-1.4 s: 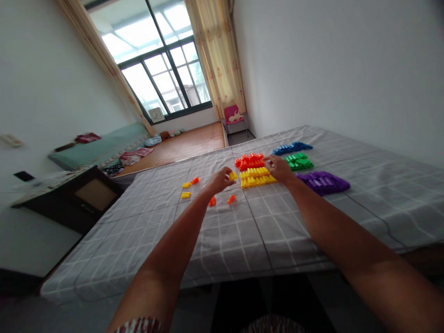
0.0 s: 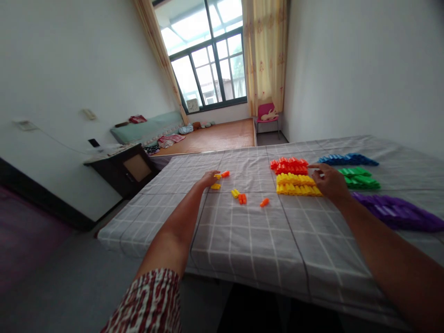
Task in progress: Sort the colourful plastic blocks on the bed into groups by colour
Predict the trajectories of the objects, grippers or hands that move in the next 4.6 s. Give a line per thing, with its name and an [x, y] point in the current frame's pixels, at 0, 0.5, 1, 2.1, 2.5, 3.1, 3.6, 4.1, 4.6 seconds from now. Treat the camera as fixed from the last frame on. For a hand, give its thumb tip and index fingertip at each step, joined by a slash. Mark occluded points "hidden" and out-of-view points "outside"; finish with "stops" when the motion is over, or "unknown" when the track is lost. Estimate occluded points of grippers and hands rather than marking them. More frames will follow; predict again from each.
yellow plastic block: [217, 176] [216, 186] [230, 184] [233, 189] [233, 186] [321, 181] [319, 180] hidden hidden
yellow plastic block: [216, 187] hidden hidden [227, 192] [227, 192] [294, 185] hidden hidden hidden
left hand: [219, 180]/[221, 175] [212, 191]/[220, 183] [233, 188]/[232, 183] [227, 197]/[231, 189] [226, 196]/[228, 188] [296, 190]/[298, 183] [279, 177]/[280, 172] [235, 196]/[248, 191] [231, 196]/[231, 187]
right hand: [314, 173]/[307, 168] [309, 175]/[302, 171] [302, 180]/[293, 174] [244, 191]/[239, 187] [235, 190]/[230, 183] [326, 187]/[316, 178] [315, 183]/[314, 179] [273, 198]/[263, 194] [250, 194]/[240, 194]

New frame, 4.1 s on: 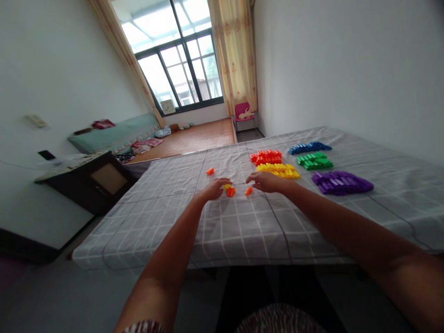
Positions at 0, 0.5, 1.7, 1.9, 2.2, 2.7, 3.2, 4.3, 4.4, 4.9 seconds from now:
yellow plastic block: [228, 187] [216, 187] [218, 185] [219, 185] [219, 185] [218, 185] [217, 184] hidden hidden hidden
orange plastic block: [248, 191] [248, 191] [248, 191] [248, 191] [242, 191] [277, 153] hidden hidden hidden hidden
left hand: [221, 190]/[233, 185] [218, 191]/[217, 183] [221, 187]/[221, 181] [222, 189]/[221, 181] [220, 190]/[220, 182] [220, 188]/[219, 182] [219, 188]/[217, 182] [238, 165]/[239, 162] [218, 166]/[221, 164] [212, 174]/[214, 170]
right hand: [255, 186]/[247, 185] [235, 187]/[226, 188] [263, 147]/[267, 150] [246, 171]/[245, 170] [243, 198]/[236, 195] [276, 157]/[273, 154] [275, 151]/[276, 151] [285, 154]/[279, 151] [284, 156]/[277, 153] [275, 176]/[269, 174]

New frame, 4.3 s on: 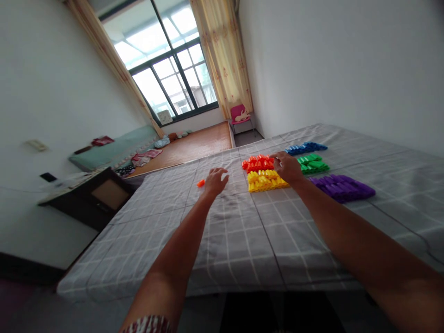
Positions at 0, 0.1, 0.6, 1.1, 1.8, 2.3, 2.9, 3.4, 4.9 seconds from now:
orange plastic block: [201, 184] [201, 184] [203, 183] [214, 175] [251, 159] [263, 155] [244, 152] [249, 161] hidden
left hand: [227, 176]/[229, 172] [208, 178]/[211, 175] [203, 186]/[206, 181] [212, 178]/[215, 173] [250, 161]/[254, 159] [265, 161]/[260, 159] [247, 161]/[243, 153] [254, 166]/[253, 159] [256, 165]/[263, 160]
right hand: [276, 161]/[269, 158] [274, 162]/[268, 160] [266, 185]/[261, 183] [266, 166]/[263, 165] [273, 156]/[268, 154] [266, 159]/[266, 152] [271, 155]/[272, 147] [271, 160]/[267, 156] [269, 157]/[271, 149]

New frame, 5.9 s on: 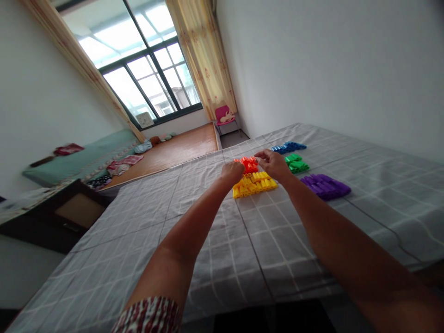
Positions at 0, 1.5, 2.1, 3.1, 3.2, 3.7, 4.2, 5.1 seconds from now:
bunch of yellow blocks: [254, 185] [254, 185] [254, 185] [254, 185] [254, 185] [254, 185] [254, 185] [229, 188]
bunch of purple blocks: [325, 187] [325, 187] [325, 187] [325, 187] [325, 187] [325, 187] [315, 187] [242, 187]
left hand: [241, 173]/[242, 173] [227, 196]/[227, 198] [197, 209]/[198, 200] [197, 209]/[198, 201] [198, 209]/[198, 201] [195, 208]/[196, 201] [232, 196]/[230, 177] [228, 202]/[226, 179]
right hand: [257, 160]/[254, 157] [257, 160]/[253, 159] [214, 231]/[207, 221] [217, 232]/[207, 221] [217, 232]/[208, 220] [215, 230]/[208, 221] [334, 192]/[319, 164] [243, 195]/[237, 182]

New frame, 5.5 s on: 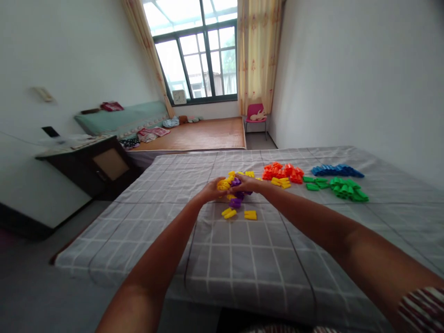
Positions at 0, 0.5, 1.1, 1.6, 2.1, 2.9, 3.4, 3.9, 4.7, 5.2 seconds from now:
bunch of yellow blocks: [228, 186] [210, 184] [210, 184] [210, 184] [210, 184] [210, 184] [210, 184] [210, 184] hidden hidden
bunch of purple blocks: [237, 191] [224, 187] [224, 187] [224, 187] [224, 187] [224, 187] [224, 187] [224, 187] [224, 187] hidden
bunch of green blocks: [343, 188] [343, 188] [339, 186] [288, 185] [232, 186] [220, 191] stops
bunch of blue blocks: [336, 171] [336, 171] [336, 171] [336, 171] [336, 171] [333, 169] [307, 166] [256, 171] [222, 176] [222, 176]
bunch of orange blocks: [282, 173] [282, 173] [282, 173] [282, 173] [282, 173] [282, 173] [274, 168] [250, 163] [243, 171] [236, 181]
left hand: [228, 193]/[227, 179] [202, 184]/[203, 180] [325, 236]/[331, 211] [284, 208]/[289, 204] [219, 185]/[221, 182] [263, 176]/[263, 161] [283, 178]/[286, 163] [246, 180]/[249, 173] [198, 185]/[198, 179] [260, 216]/[264, 210]
right hand: [231, 193]/[232, 180] [228, 172]/[225, 165] [358, 197]/[348, 178] [298, 196]/[286, 177] [229, 185]/[228, 171] [345, 173]/[341, 156] [315, 178]/[303, 165] [252, 182]/[249, 173] [255, 162]/[260, 162] [223, 176]/[220, 169]

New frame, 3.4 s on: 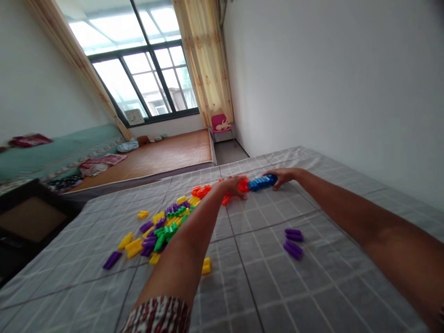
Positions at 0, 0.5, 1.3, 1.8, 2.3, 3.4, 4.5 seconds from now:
bunch of blue blocks: [262, 182] [199, 211] [115, 263] [115, 263] [115, 263] [115, 263] hidden
bunch of orange blocks: [232, 189] [203, 192] [201, 199] [185, 222] [179, 232] [179, 232] [197, 221]
left hand: [244, 199]/[246, 179] [200, 216]/[204, 204] [133, 243]/[136, 231] [217, 269]/[223, 255] [144, 251]/[151, 242] [165, 223]/[169, 222] unknown
right hand: [275, 190]/[263, 177] [209, 215]/[206, 202] [213, 185]/[220, 182] [169, 220]/[166, 209] [269, 230]/[268, 215] [226, 207]/[224, 208] [220, 212]/[215, 211]

